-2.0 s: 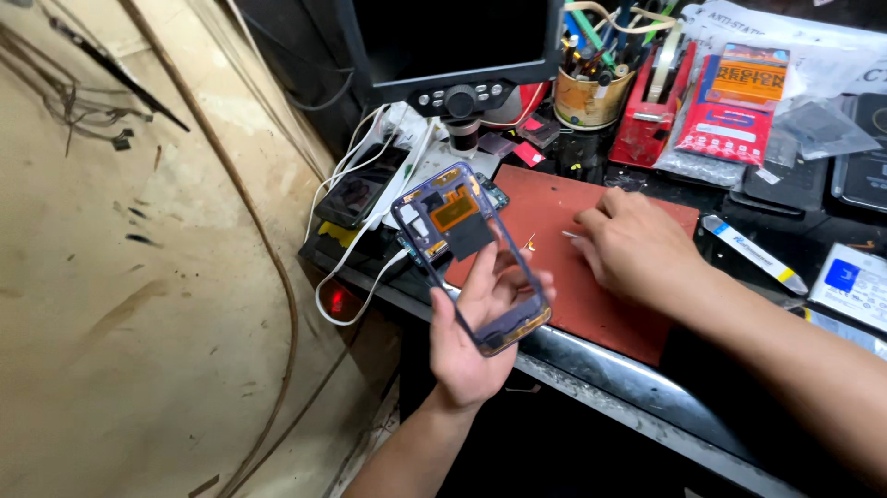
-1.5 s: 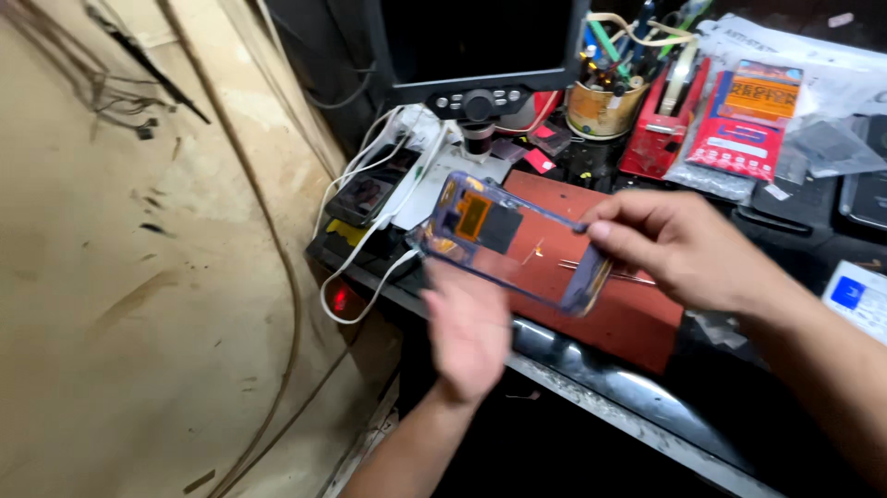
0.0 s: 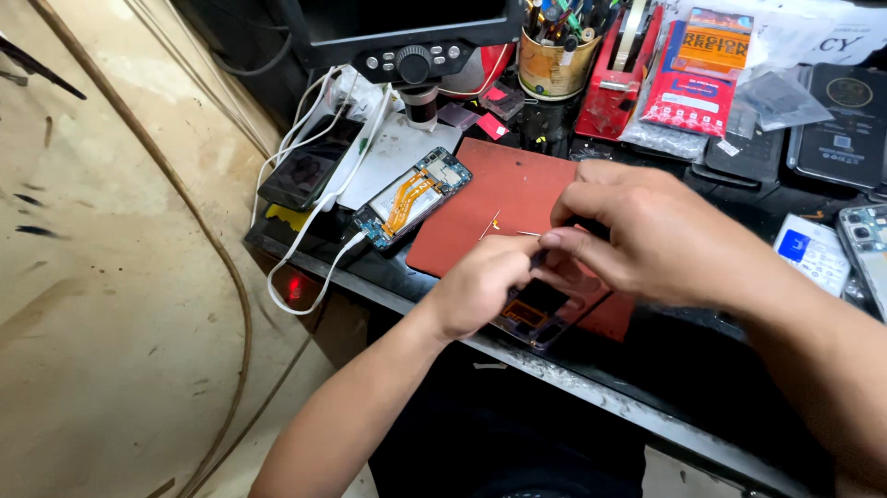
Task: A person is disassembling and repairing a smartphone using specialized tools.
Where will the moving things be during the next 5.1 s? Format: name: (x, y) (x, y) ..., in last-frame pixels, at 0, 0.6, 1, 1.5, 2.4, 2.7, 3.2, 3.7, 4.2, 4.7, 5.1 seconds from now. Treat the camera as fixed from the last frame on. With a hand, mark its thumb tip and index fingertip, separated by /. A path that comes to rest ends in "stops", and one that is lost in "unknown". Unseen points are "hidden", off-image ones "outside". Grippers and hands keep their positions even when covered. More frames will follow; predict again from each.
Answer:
purple phone midframe: (557, 284) (567, 290) (564, 290) (565, 291) (567, 285) (568, 287) (569, 286) (569, 286) (565, 287) (565, 290) (572, 272)
left hand: (530, 270)/(561, 279) (551, 264)/(599, 275) (554, 239)/(599, 260) (555, 244)/(600, 282) (541, 268)/(593, 272) (548, 251)/(593, 281) (546, 267)/(596, 267) (546, 277)/(599, 274) (545, 269)/(599, 271) (545, 279)/(601, 273) (526, 276)/(594, 253)
right hand: (554, 239)/(564, 235) (556, 233)/(567, 228) (554, 233)/(565, 227) (549, 233)/(563, 228) (555, 231)/(570, 223) (558, 230)/(570, 223) (560, 230)/(572, 220) (561, 232)/(572, 223) (557, 234)/(569, 227) (559, 236)/(571, 227) (574, 217)/(585, 213)

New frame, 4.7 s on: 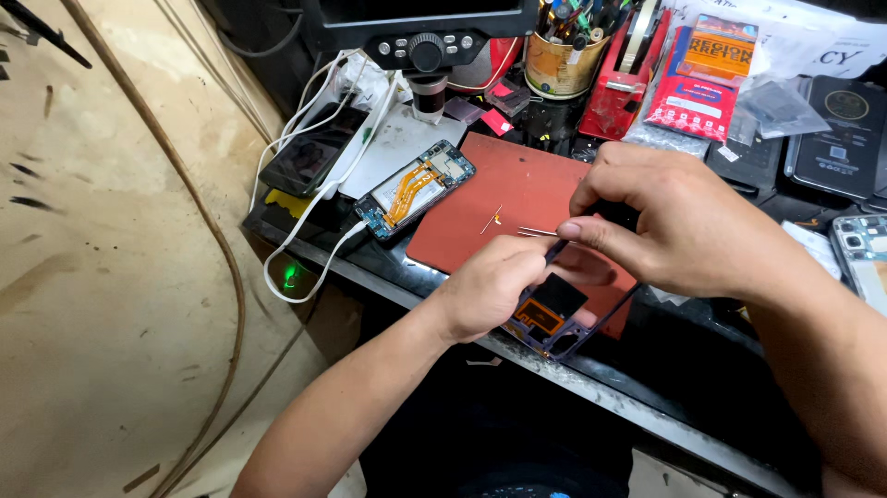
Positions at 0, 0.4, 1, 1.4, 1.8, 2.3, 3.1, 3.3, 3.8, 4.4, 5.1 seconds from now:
purple phone midframe: (571, 284) (579, 266) (578, 268) (572, 267) (572, 274) (572, 274) (575, 253) (573, 252) (568, 252) (548, 261) (531, 249)
left hand: (552, 272)/(607, 269) (534, 268)/(601, 248) (515, 274)/(590, 230) (530, 265)/(586, 231) (538, 253)/(593, 238) (537, 260)/(592, 249) (478, 250)/(541, 221) (458, 238)/(473, 242) (500, 237)/(501, 242) (503, 256)/(508, 257) (492, 260)/(507, 259)
right hand: (568, 229)/(580, 222) (585, 211)/(595, 207) (587, 201)/(595, 203) (578, 204)/(587, 207) (569, 217)/(579, 216) (569, 215)/(579, 215) (594, 190)/(601, 195) (593, 188)/(600, 193) (579, 194)/(590, 198) (633, 139)/(612, 155) (540, 186)/(535, 181)

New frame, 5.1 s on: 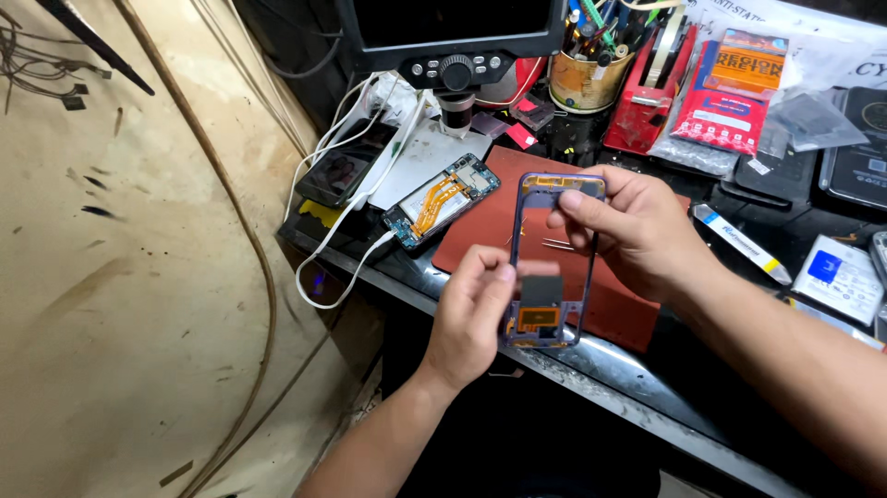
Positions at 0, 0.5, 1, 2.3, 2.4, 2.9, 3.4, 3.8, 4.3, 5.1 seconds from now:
purple phone midframe: (554, 260) (548, 263) (548, 285) (547, 282) (550, 280) (551, 280) (550, 278) (555, 276) stops
left hand: (516, 269)/(531, 269) (515, 229)/(544, 212) (512, 243)/(510, 264) (519, 228)/(536, 241) (524, 253)/(544, 243) (522, 253)/(544, 247) (528, 253)/(532, 254) (535, 241)/(547, 249) (522, 227)/(552, 233) (536, 243)/(548, 239)
right hand: (564, 199)/(559, 193) (550, 216)/(547, 203) (541, 244)/(537, 199) (537, 240)/(538, 198) (538, 239)/(540, 196) (541, 236)/(543, 193) (546, 234)/(542, 192) (551, 232)/(549, 190) (550, 226)/(549, 183) (549, 224)/(552, 180)

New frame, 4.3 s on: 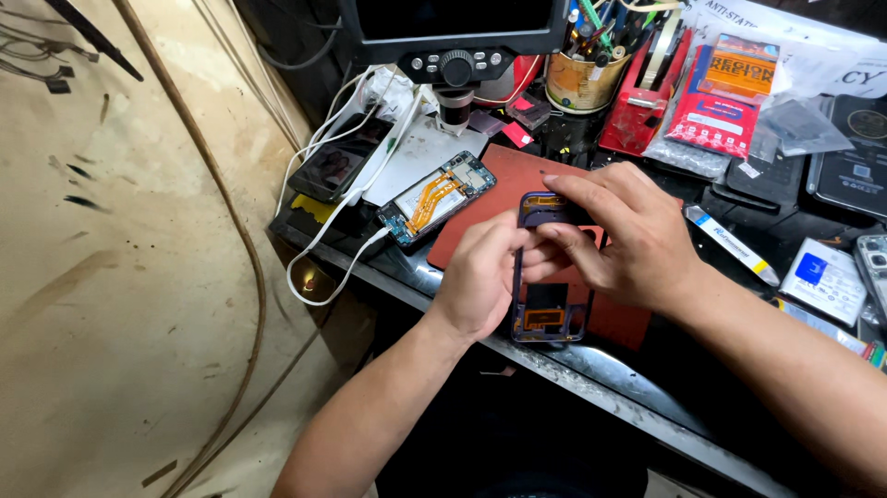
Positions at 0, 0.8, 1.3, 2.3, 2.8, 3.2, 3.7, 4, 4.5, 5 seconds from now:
left hand: (523, 224)/(553, 230) (536, 240)/(549, 235) (533, 241)/(552, 235) (539, 241)/(563, 237) (534, 241)/(554, 242) (534, 229)/(556, 245) (526, 237)/(573, 222) (530, 252)/(563, 244) (538, 252)/(573, 233) (544, 251)/(566, 238)

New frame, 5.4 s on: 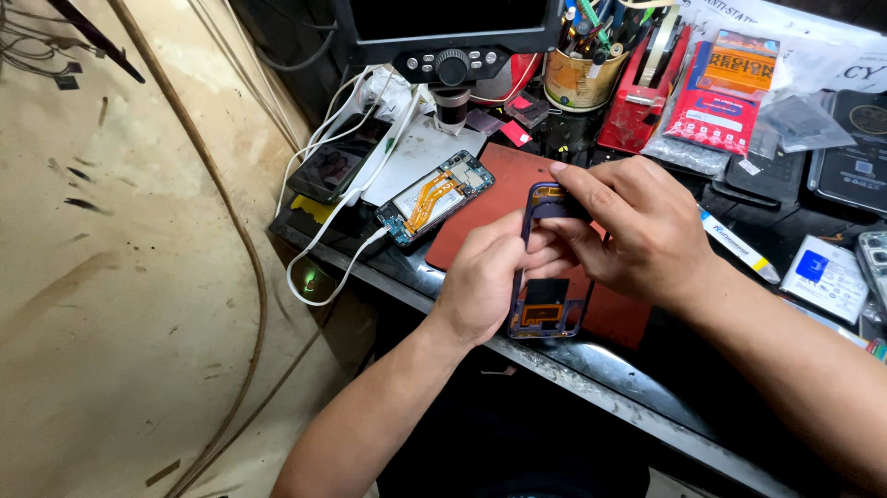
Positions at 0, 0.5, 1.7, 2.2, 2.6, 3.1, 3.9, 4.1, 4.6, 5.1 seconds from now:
purple phone midframe: (556, 261) (553, 259) (552, 255) (550, 259) (554, 257) (558, 259) (584, 228) (583, 222) (578, 303) (557, 359)
left hand: (538, 242)/(547, 243) (535, 238)/(556, 238) (534, 244)/(569, 208) (534, 235)/(569, 212) (543, 246)/(570, 220) (544, 247)/(577, 202) (496, 291)/(530, 268) (500, 302)/(536, 278) (501, 307)/(529, 286) (496, 319)/(518, 287)
right hand: (558, 211)/(557, 167) (555, 211)/(554, 166) (550, 205)/(558, 162) (547, 210)/(553, 165) (549, 207)/(557, 165) (554, 205)/(561, 160) (595, 162)/(605, 119) (599, 158)/(612, 117) (562, 245)/(558, 183) (535, 305)/(513, 246)

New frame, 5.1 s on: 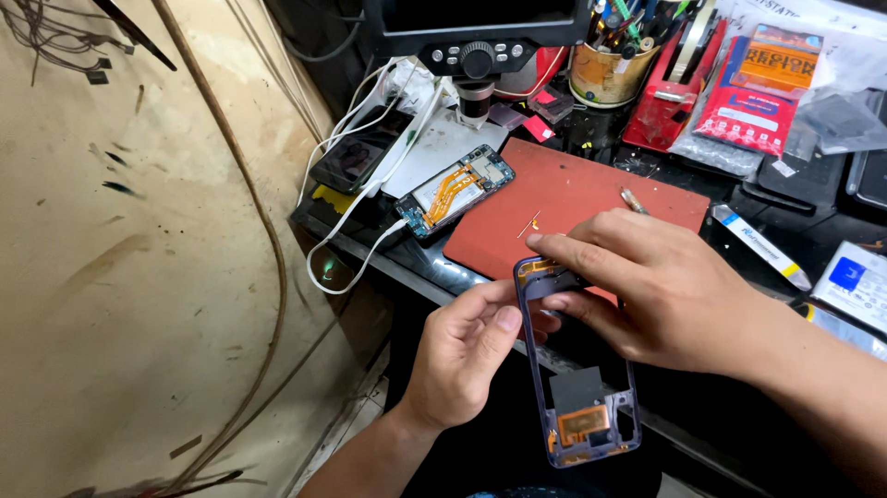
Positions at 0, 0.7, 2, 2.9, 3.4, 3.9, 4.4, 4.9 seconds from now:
purple phone midframe: (577, 360) (571, 365) (528, 243) (536, 204) (538, 192) (559, 160) (551, 177) (557, 173)
metal tweezers: (630, 254) (630, 254) hidden (559, 182) (571, 191) (669, 89) (760, 341) hidden
left hand: (515, 316)/(538, 286) (511, 308)/(537, 295) (458, 245)/(484, 237) (485, 204)/(501, 202) (492, 179)/(508, 188) (498, 164)/(516, 160) (494, 188)/(511, 177) (495, 187)/(514, 175)
right hand: (555, 304)/(535, 244) (538, 319)/(522, 261) (606, 250)/(602, 240) (557, 188)/(548, 163) (581, 178)/(559, 152) (630, 106)/(627, 89) (773, 335)/(757, 302) (632, 223)/(644, 180)

